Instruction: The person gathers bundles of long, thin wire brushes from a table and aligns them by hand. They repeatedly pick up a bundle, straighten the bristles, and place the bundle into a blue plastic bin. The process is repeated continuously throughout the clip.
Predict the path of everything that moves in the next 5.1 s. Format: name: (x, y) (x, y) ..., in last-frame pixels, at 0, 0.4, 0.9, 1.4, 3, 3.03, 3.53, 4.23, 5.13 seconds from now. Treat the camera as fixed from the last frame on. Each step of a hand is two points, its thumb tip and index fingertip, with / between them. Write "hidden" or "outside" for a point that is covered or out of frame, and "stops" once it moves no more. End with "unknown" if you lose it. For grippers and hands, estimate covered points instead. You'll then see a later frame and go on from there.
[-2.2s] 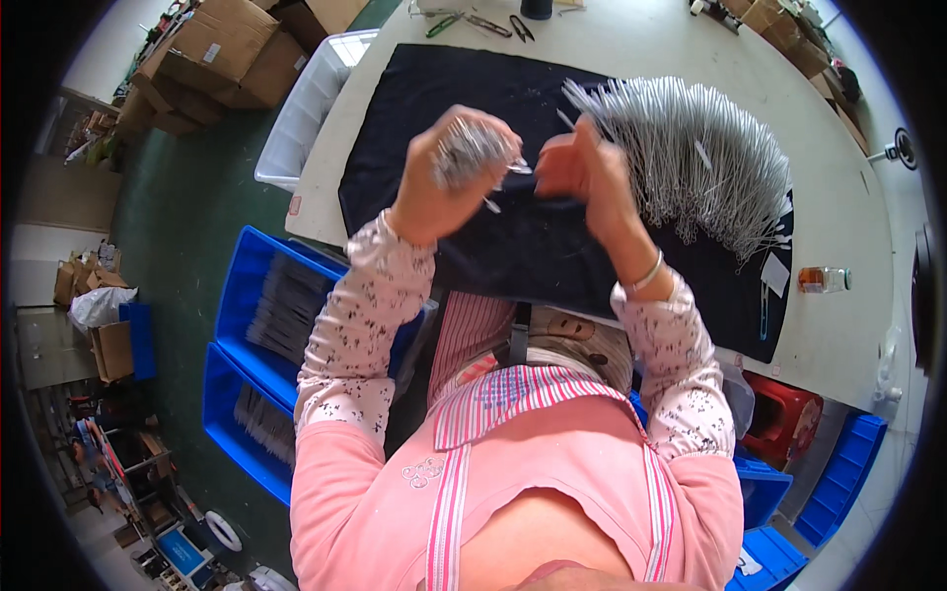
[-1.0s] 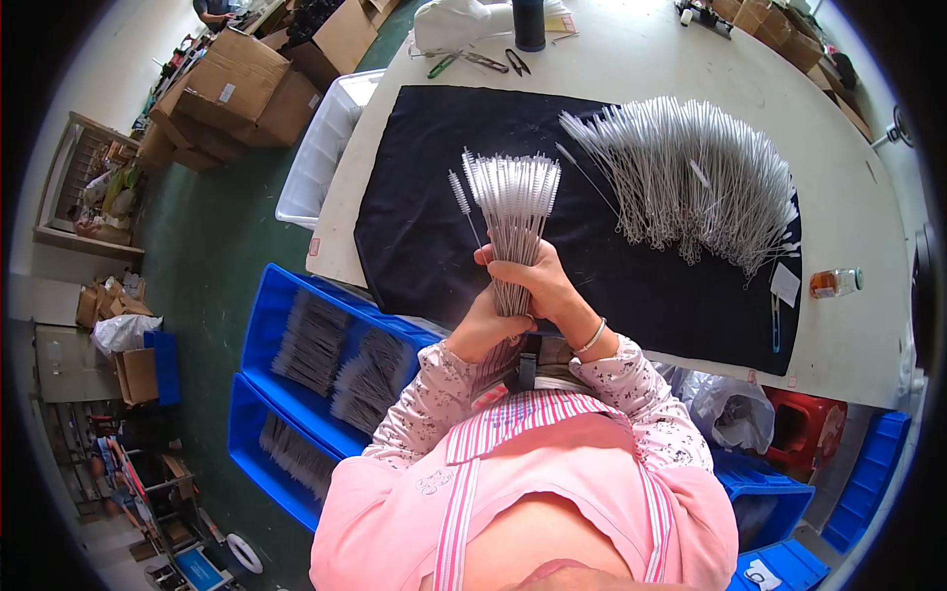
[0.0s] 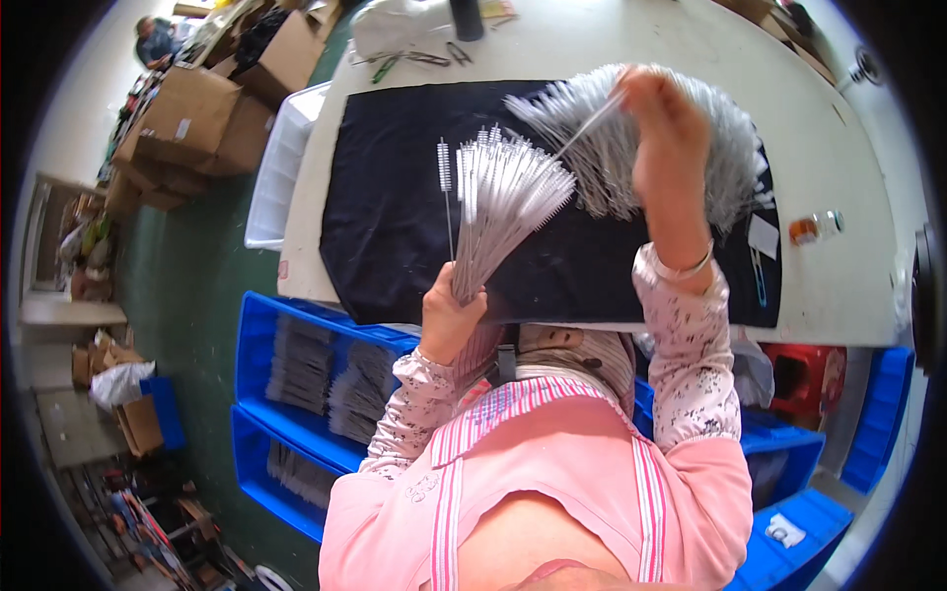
bundle of white wire brushes: (493, 219) (496, 228) (472, 223) (434, 246) (478, 219) (477, 218) (465, 219) (433, 240) (442, 240)
single white wire brush: (589, 124) (778, 238) (740, 274) stops
left hand: (481, 294)/(474, 272) (495, 313)/(493, 288) (502, 316)/(507, 281) (477, 319)/(458, 279) (517, 309)/(520, 301) (516, 307)/(519, 299) (500, 291)/(500, 266) (479, 303)/(468, 272) (482, 314)/(465, 278)
right hand: (625, 83)/(619, 87) (812, 177)/(809, 184) (647, 188)/(639, 181) (466, 242)/(463, 250) (478, 258)/(467, 228) (478, 256)/(468, 226) (490, 227)/(479, 218) (469, 231)/(474, 231) (453, 239)/(462, 236)

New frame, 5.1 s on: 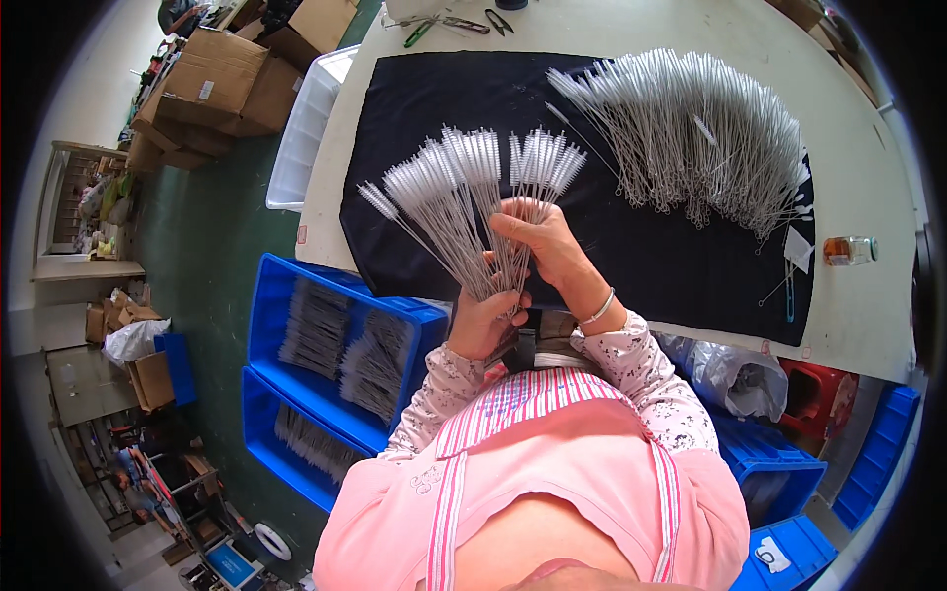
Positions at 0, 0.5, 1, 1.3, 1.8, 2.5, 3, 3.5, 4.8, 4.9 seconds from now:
bundle of white wire brushes: (481, 214) (476, 210) (459, 229) (455, 237) (453, 230) (464, 221) (454, 218) (465, 197) (498, 206) (498, 205)
single white wire brush: hidden hidden hidden hidden hidden (620, 134) (787, 279) (776, 286) stops
left hand: (516, 296)/(501, 255) (509, 294)/(499, 254) (488, 298)/(472, 263) (478, 303)/(462, 270) (479, 302)/(465, 269) (480, 302)/(467, 263) (474, 289)/(461, 255) (497, 283)/(484, 245) (485, 278)/(482, 262) (484, 278)/(482, 264)
right hand: (493, 214)/(503, 212) (501, 222)/(509, 221) (555, 155)/(547, 135) (548, 168)/(547, 166) (550, 167)/(545, 167) (701, 93)/(691, 87) (818, 252)/(820, 254) (550, 247)/(544, 198) (497, 224)/(484, 208) (499, 225)/(485, 209)

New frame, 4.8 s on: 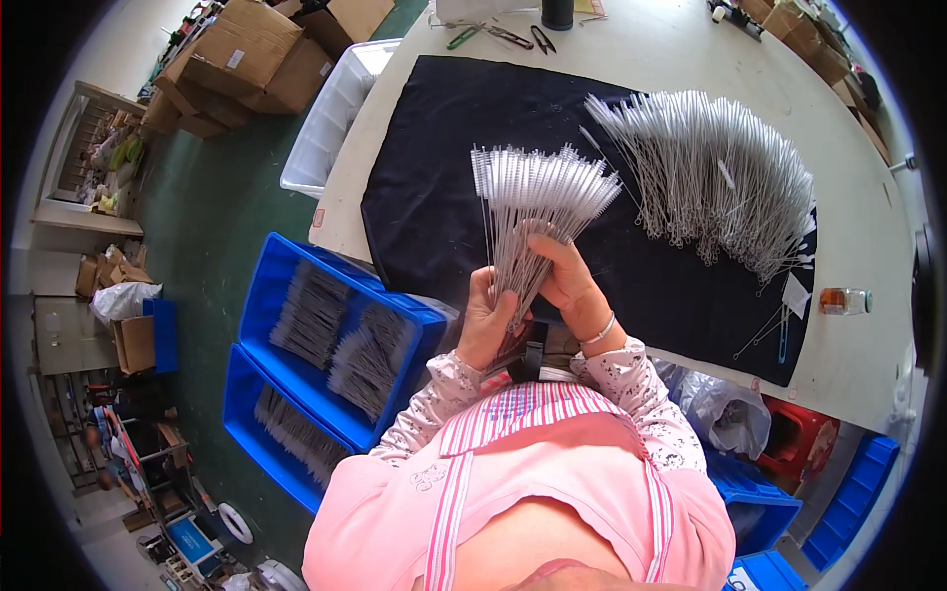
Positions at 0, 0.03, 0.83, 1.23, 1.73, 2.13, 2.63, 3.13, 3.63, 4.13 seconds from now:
bundle of white wire brushes: (530, 222) (530, 221) (512, 223) (501, 221) (503, 226) (497, 225) (520, 237) (533, 235) (420, 132) (432, 145)
left hand: (509, 291)/(505, 274) (508, 290)/(505, 277) (530, 303)/(516, 279) (523, 302)/(503, 268) (525, 306)/(505, 271) (520, 302)/(491, 268) (534, 325)/(524, 300) (540, 323)/(536, 310) (433, 166)/(388, 162) (448, 179)/(400, 160)
right hand: (529, 239)/(516, 222) (530, 240)/(517, 223) (535, 220)/(517, 221) (534, 219)/(523, 218) (534, 217)/(518, 226) (529, 222)/(520, 215) (508, 262)/(497, 239) (516, 280)/(504, 263) (680, 183)/(689, 175) (640, 159)/(689, 170)

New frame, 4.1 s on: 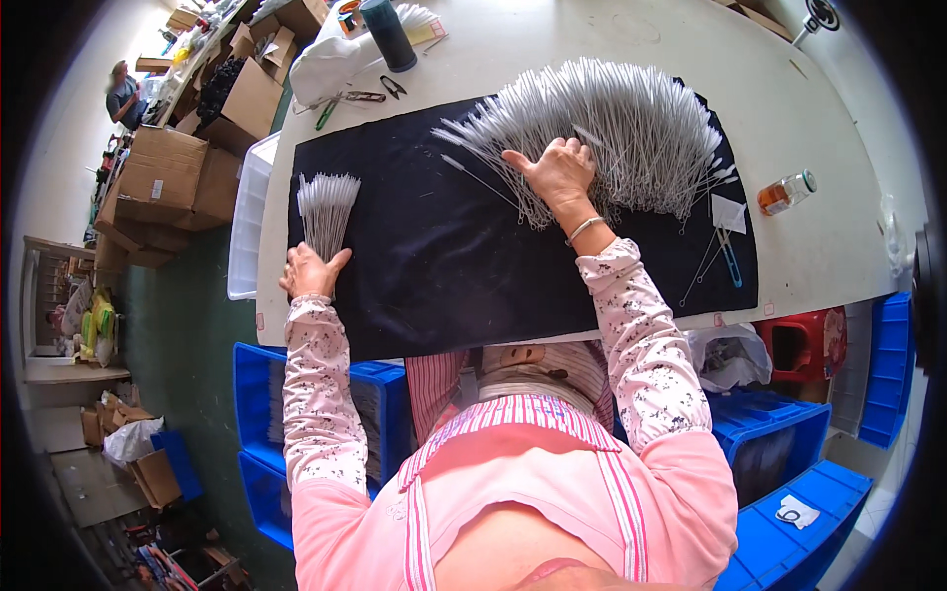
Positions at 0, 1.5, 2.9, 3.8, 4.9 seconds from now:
bundle of white wire brushes: hidden (478, 155) (374, 202) (379, 264) (413, 266)
left hand: (349, 250)/(305, 248) (503, 157)/(486, 155) (400, 202)/(390, 194) (420, 268)/(394, 263) (440, 254)/(433, 228)
right hand: (509, 159)/(564, 146) (502, 187)/(509, 186) (470, 205)/(465, 192) (426, 342)/(424, 328) (439, 233)/(455, 279)

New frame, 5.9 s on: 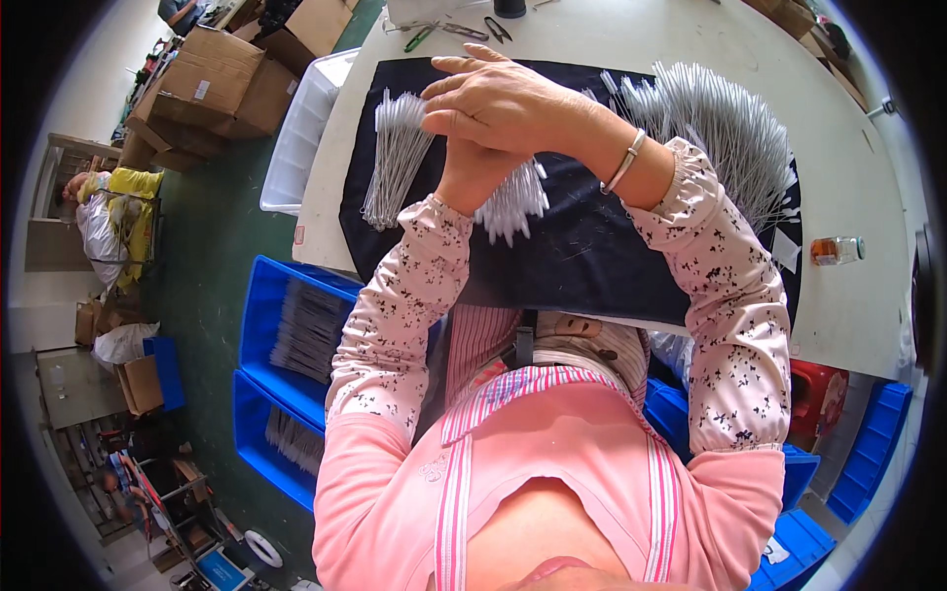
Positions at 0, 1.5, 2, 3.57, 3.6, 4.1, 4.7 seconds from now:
bundle of white wire brushes: (509, 185) (535, 189) (539, 211) (474, 200) (476, 201) (458, 203) (477, 202)
left hand: (534, 142)/(502, 92) (596, 272)/(600, 253) (536, 274)/(574, 261) (521, 279)/(510, 248) (520, 279)/(509, 249) (506, 277)/(495, 258) (510, 282)/(503, 264)
right hand: (425, 134)/(427, 120) (610, 221)/(593, 187) (542, 255)/(533, 240) (527, 190)/(522, 183) (526, 190)/(520, 184) (513, 188)/(507, 197) (498, 207)/(498, 203)

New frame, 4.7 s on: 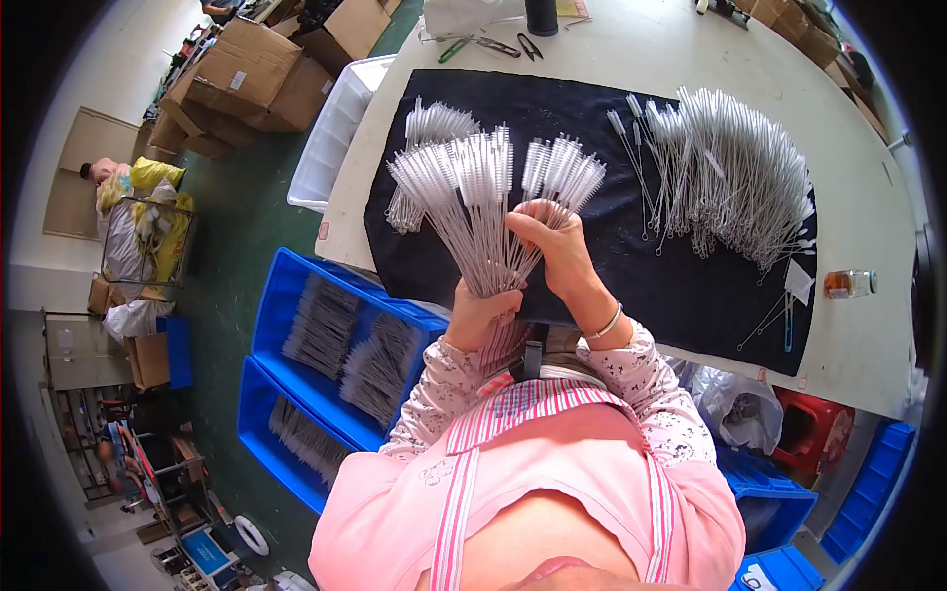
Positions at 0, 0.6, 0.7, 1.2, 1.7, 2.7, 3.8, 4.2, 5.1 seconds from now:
bundle of white wire brushes: (491, 214) (497, 212) (497, 211) (505, 208) (499, 228) (508, 259) (573, 223) (533, 200) (543, 260)
single white wire brush: hidden hidden hidden hidden hidden (548, 223) (754, 296) (754, 296) hidden
left hand: (518, 296)/(513, 278) (522, 293)/(511, 263) (521, 291)/(511, 264) (524, 296)/(519, 260) (525, 294)/(499, 257) (511, 306)/(489, 277) (561, 300)/(550, 263) (542, 273)/(520, 241) (533, 314)/(518, 286)
right hand: (511, 221)/(511, 217) (521, 217)/(514, 205) (527, 213)/(519, 201) (519, 220)/(509, 205) (541, 233)/(522, 204) (574, 205)/(572, 198) (841, 279)/(837, 296) (760, 232)/(755, 233) (578, 182)/(572, 166)

